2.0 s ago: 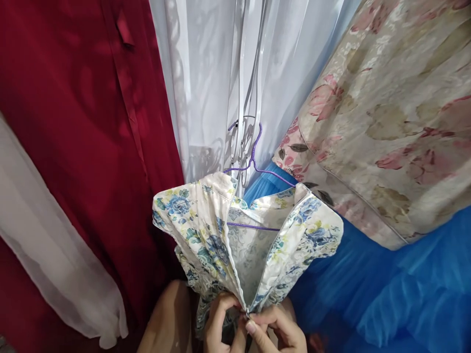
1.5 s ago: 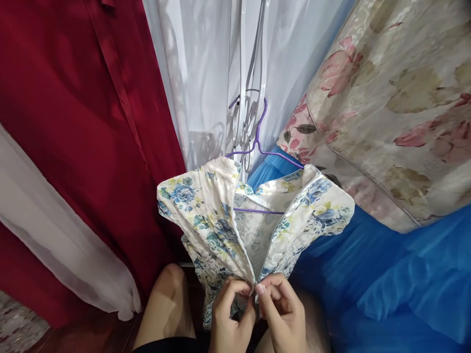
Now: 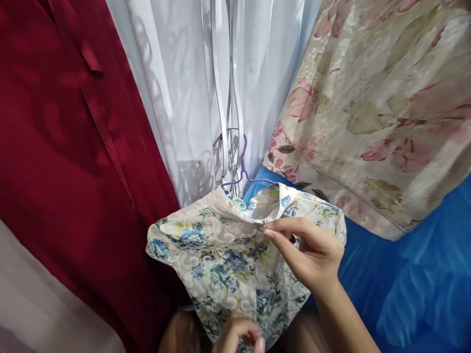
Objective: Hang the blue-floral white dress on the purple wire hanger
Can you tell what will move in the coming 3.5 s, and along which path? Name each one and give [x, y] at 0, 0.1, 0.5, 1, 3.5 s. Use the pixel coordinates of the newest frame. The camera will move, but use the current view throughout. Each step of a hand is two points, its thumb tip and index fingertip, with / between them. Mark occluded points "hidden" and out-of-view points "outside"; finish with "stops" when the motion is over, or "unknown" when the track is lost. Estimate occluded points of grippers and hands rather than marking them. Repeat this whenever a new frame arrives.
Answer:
blue-floral white dress: [239, 270] [243, 264] [264, 274] [270, 283] [263, 340]
right hand: [266, 231]/[267, 233] [270, 233]/[271, 233] [274, 246]/[272, 249] [265, 226]/[268, 238] [321, 339]/[326, 324]

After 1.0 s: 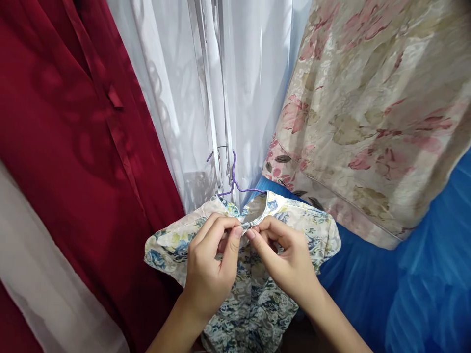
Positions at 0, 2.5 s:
blue-floral white dress: [249, 282] [251, 343]
left hand: [237, 230]/[243, 234] [188, 343]/[181, 334]
right hand: [248, 231]/[252, 243] [304, 344]/[312, 330]

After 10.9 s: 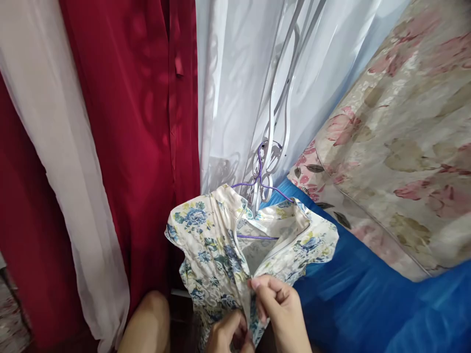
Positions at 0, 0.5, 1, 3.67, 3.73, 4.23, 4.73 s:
blue-floral white dress: [232, 270] [240, 250] [251, 250] [308, 280] [309, 274] [260, 261] [260, 284]
right hand: [254, 278]/[252, 299] [271, 207]/[265, 222] [271, 229]/[262, 242] [350, 234]/[351, 233] [357, 219]/[362, 224] [274, 202]/[273, 208] [287, 210]/[288, 219]

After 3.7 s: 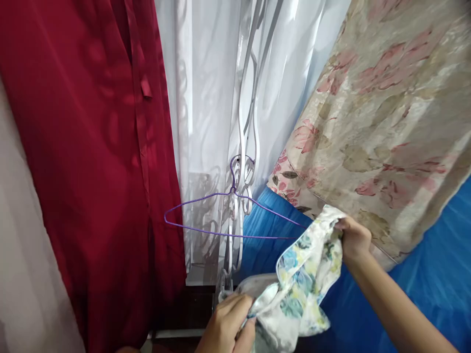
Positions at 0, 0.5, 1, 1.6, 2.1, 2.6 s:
blue-floral white dress: [300, 286] [250, 283] [252, 313] [230, 278] [245, 301] [249, 309]
purple wire hanger: [234, 198] [234, 198] [234, 198] [234, 198] [234, 198] [197, 209]
left hand: [259, 316]/[264, 316] [207, 302]/[205, 285] [186, 330]/[188, 325] [149, 204]/[164, 193] [175, 207]/[178, 217] [192, 212]/[191, 208]
right hand: [332, 220]/[337, 224] [257, 215]/[258, 221] [270, 222]/[272, 231] [278, 223]/[269, 227] [327, 247]/[315, 250] [315, 232]/[296, 238]

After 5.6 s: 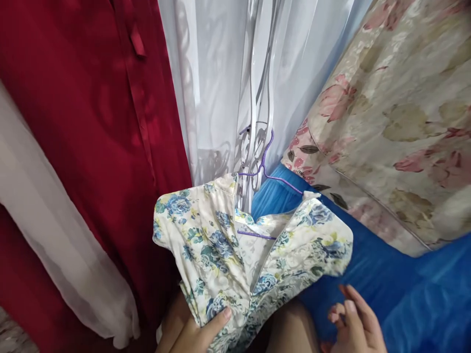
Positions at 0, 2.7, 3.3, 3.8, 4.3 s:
blue-floral white dress: [239, 270] [250, 257] [270, 257] [248, 251] [276, 265]
left hand: [230, 306]/[221, 277] [282, 351]/[294, 348] [266, 220]/[272, 221] [168, 200]/[171, 203] [225, 257]/[230, 260]
right hand: [343, 301]/[346, 293] [290, 222]/[284, 235] [275, 230]/[277, 250] [251, 255]/[259, 275] [313, 276]/[316, 284]

